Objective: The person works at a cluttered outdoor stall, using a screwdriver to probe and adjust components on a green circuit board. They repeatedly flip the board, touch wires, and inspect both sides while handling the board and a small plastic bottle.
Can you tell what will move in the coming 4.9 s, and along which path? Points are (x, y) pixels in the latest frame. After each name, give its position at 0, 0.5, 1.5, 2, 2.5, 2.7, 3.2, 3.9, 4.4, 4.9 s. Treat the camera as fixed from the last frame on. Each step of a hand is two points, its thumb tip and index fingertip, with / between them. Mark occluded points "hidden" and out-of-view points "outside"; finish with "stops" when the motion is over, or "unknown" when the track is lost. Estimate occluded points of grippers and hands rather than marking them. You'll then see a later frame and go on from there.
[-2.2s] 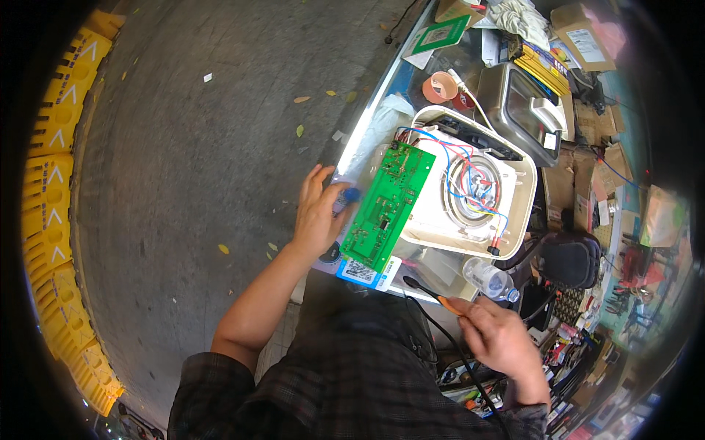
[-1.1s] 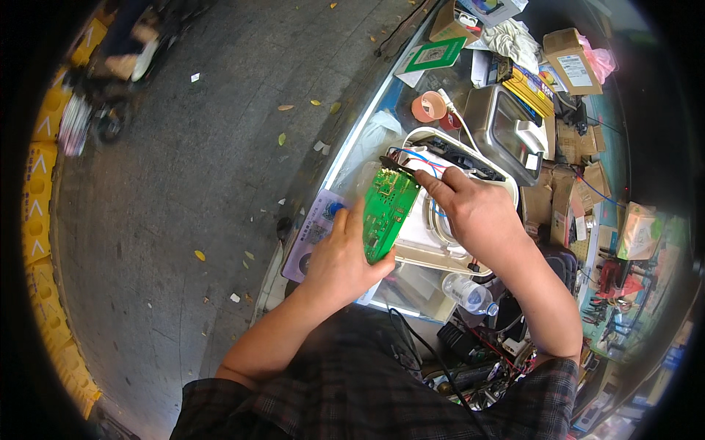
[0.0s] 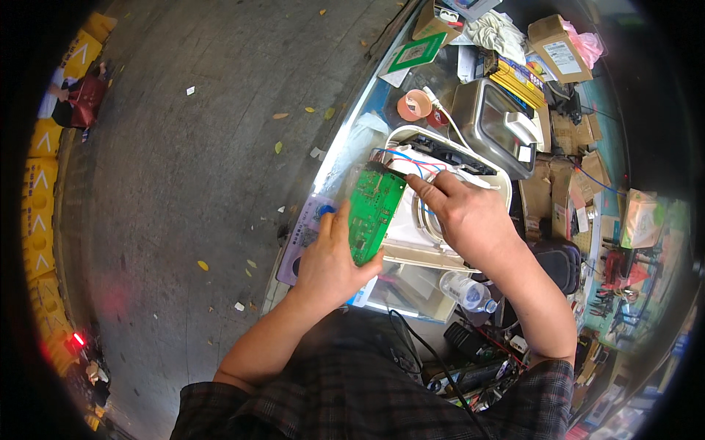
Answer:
green circuit board: (374, 211) (373, 212) (372, 214) (371, 215) (371, 215) (372, 217) (373, 218) (353, 213) (352, 224) (348, 227)
orange and black toothbrush: (405, 177) (418, 177) (422, 193) (423, 188) (408, 181) (413, 191) (418, 202) (460, 235) (340, 304) (357, 312)
left hand: (377, 255)/(343, 200) (378, 255)/(343, 202) (375, 257)/(341, 202) (374, 257)/(343, 206) (372, 256)/(343, 205) (373, 256)/(344, 206) (373, 257)/(343, 207) (349, 242)/(338, 200) (345, 234)/(341, 220) (323, 234)/(328, 215)
right hand: (442, 217)/(416, 187) (454, 216)/(424, 185) (456, 217)/(428, 188) (456, 215)/(429, 185) (451, 214)/(425, 185) (450, 218)/(423, 191) (448, 221)/(420, 196) (483, 276)/(474, 245) (363, 326)/(350, 305) (373, 330)/(361, 313)

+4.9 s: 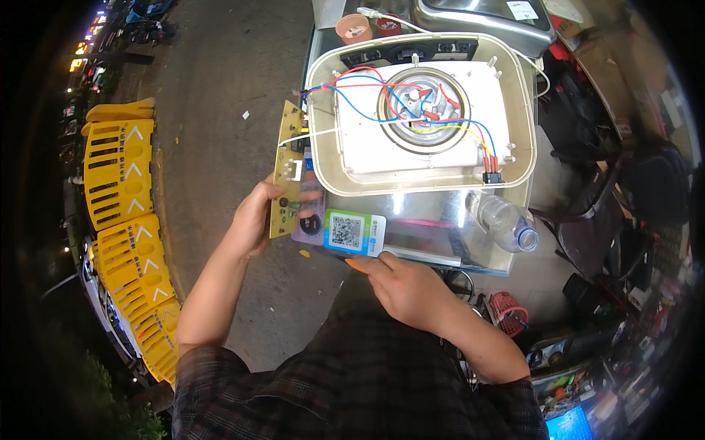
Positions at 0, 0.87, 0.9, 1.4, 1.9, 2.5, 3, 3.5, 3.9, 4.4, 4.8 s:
green circuit board: (287, 169) (292, 168) (292, 167) (293, 168) (295, 155) (296, 152) (295, 149) stops
orange and black toothbrush: (350, 261) (340, 248) (340, 247) (344, 250) (347, 253) stops
left hand: (277, 184)/(304, 167) (284, 182)/(308, 159) (284, 182)/(308, 159) (284, 186)/(308, 160) (304, 193)/(284, 147) (308, 197)/(259, 144) (306, 195)/(259, 143) (304, 194)/(259, 144) (302, 194)/(258, 142) (297, 193)/(254, 145) (295, 195)/(254, 144)
right hand: (376, 283)/(354, 261) (360, 275)/(345, 247) (359, 275)/(345, 246) (364, 278)/(348, 247) (367, 283)/(353, 251) stops

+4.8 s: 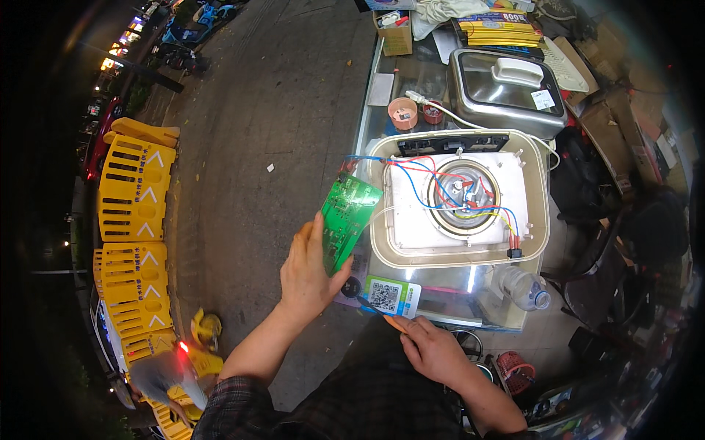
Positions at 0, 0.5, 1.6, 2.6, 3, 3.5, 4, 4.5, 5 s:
green circuit board: (347, 221) (340, 219) (337, 213) (349, 205) (363, 225) (368, 227) stops
orange and black toothbrush: (387, 318) (391, 320) (364, 261) (407, 288) (390, 209) (373, 190) (376, 190) (383, 208) (381, 214)
left hand: (344, 261)/(316, 211) (340, 259)/(318, 215) (325, 228)/(324, 196) (336, 239)/(331, 204) (372, 264)/(332, 214) (376, 267)/(340, 222) (377, 265)/(341, 219) (376, 271)/(340, 222) (374, 272)/(338, 223)
right hand: (402, 340)/(394, 317) (404, 341)/(397, 318) (375, 301)/(368, 266) (430, 324)/(420, 289) (442, 236)/(406, 207) (420, 216)/(381, 188) (423, 225)/(388, 196) (439, 231)/(399, 198) (437, 241)/(395, 211)

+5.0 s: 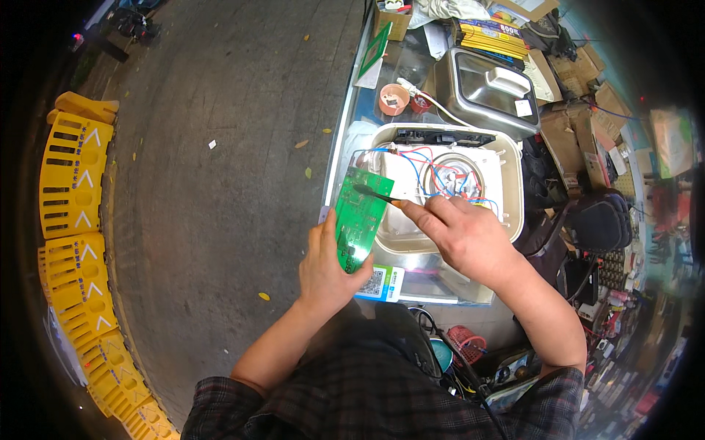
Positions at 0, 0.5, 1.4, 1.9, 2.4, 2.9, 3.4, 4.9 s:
green circuit board: (360, 218) (357, 218) (349, 221) (348, 219) (350, 219) (351, 218) (352, 220) (343, 218)
orange and black toothbrush: (394, 202) (413, 200) (438, 280) (448, 283) stops
right hand: (440, 229)/(403, 200) (444, 239)/(421, 200) (439, 297)/(445, 279) (409, 327)/(409, 322) (421, 356)/(434, 362) (430, 388)/(432, 393) (436, 395)/(436, 391) (437, 288)/(443, 277)

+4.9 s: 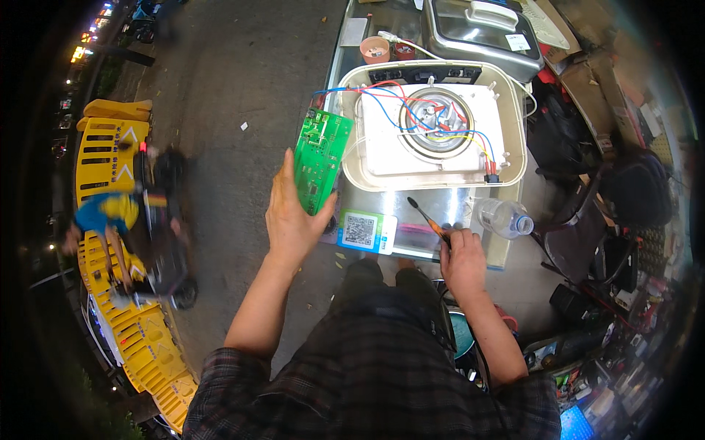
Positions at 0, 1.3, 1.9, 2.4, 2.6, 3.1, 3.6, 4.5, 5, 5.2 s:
green circuit board: (319, 159) (333, 174) (324, 170) (328, 171) (329, 173) (326, 174) (326, 167) (335, 168) stops
small dark electronic component: hidden hidden hidden hidden (367, 103) (367, 111) (364, 112) (361, 120) stops
left hand: (329, 195)/(288, 148) (338, 221)/(302, 167) (334, 211)/(290, 159) (330, 215)/(294, 166) (329, 215)/(294, 166) (327, 220)/(291, 162) (330, 206)/(297, 155) (305, 176)/(349, 161) (317, 188)/(347, 165) (316, 188)/(347, 166)
right hand: (443, 246)/(449, 233) (364, 157)/(354, 149) (381, 142)/(371, 139) (384, 108)/(375, 101) (378, 104)/(370, 99) (371, 116)/(372, 114) (362, 116)/(357, 118) (366, 109)/(360, 115) (360, 110)/(368, 120) (360, 110)/(367, 120)

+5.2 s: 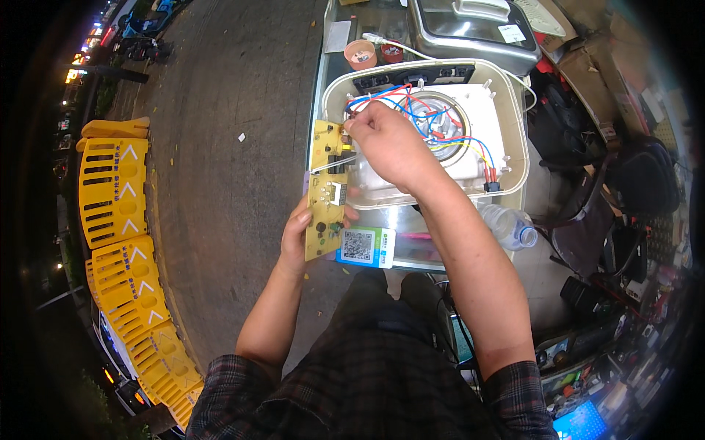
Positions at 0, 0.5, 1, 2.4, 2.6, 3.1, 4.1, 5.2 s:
green circuit board: (326, 189) (325, 191) (332, 195) (335, 198) (336, 198) (336, 200) (341, 198) (339, 173)
left hand: (306, 210)/(339, 182) (309, 214)/(339, 186) (315, 219)/(341, 192) (309, 217)/(353, 196) (314, 220)/(352, 197) (317, 220)/(348, 195) (334, 230)/(346, 189) (337, 220)/(323, 165)
right hand: (346, 123)/(356, 133) (347, 124)/(357, 134) (348, 126)/(356, 134) (354, 129)/(363, 137) (354, 129)/(362, 138) (355, 130)/(363, 141) (353, 131)/(361, 141) (384, 124)/(362, 134)

